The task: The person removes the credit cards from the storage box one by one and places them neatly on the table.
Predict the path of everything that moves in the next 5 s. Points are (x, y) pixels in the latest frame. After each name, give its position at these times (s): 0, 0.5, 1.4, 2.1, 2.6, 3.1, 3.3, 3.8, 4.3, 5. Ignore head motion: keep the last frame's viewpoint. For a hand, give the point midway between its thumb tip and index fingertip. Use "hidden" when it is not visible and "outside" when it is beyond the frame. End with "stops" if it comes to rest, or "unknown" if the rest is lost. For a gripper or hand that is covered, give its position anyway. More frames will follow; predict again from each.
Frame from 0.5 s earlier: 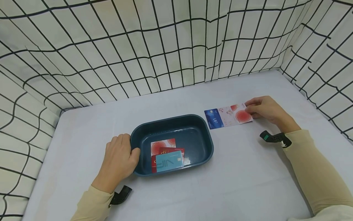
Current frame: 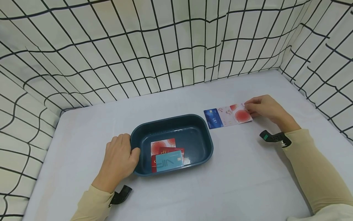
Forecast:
right hand: (237, 105) (236, 103) (210, 111) (190, 131) (175, 143) (164, 151) (161, 154) (157, 157) stops

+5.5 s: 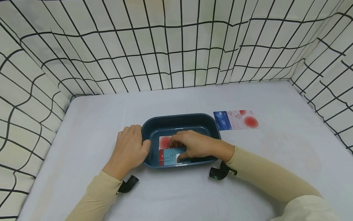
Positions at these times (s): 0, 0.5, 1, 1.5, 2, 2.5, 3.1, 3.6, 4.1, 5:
teal VIP card: (176, 157) (177, 156) (178, 156) (178, 156) (178, 156) (179, 156) (178, 155) (176, 152) (176, 145) (182, 136)
right hand: (167, 154) (166, 154) (167, 154) (168, 152) (168, 149) (169, 148) (170, 145) (170, 142) (170, 136) (181, 126)

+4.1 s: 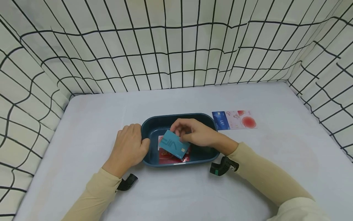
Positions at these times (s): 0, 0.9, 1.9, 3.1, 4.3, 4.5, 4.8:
teal VIP card: (175, 144) (182, 135) (212, 120) (246, 111) (261, 108) (263, 109) (263, 111)
right hand: (169, 135) (180, 125) (211, 113) (246, 104) (260, 101) (261, 103) (260, 105)

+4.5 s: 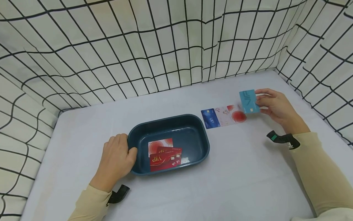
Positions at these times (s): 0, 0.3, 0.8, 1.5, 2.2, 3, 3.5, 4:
teal VIP card: (249, 102) (251, 104) (252, 108) (252, 109) (251, 110) stops
right hand: (247, 96) (248, 98) (249, 102) (249, 104) (248, 104) (251, 102) (248, 100) (242, 100)

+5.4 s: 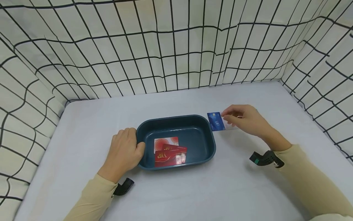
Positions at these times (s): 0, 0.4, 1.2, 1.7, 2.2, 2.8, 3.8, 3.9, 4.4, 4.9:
right hand: (216, 116) (206, 121) (177, 134) (164, 142) (160, 145) (160, 148) (160, 154) stops

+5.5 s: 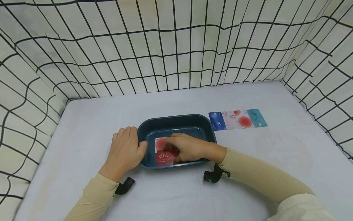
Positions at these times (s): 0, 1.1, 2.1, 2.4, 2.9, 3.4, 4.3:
right hand: (161, 156) (162, 156) (164, 148) (164, 148) (164, 148) (163, 149) (163, 144)

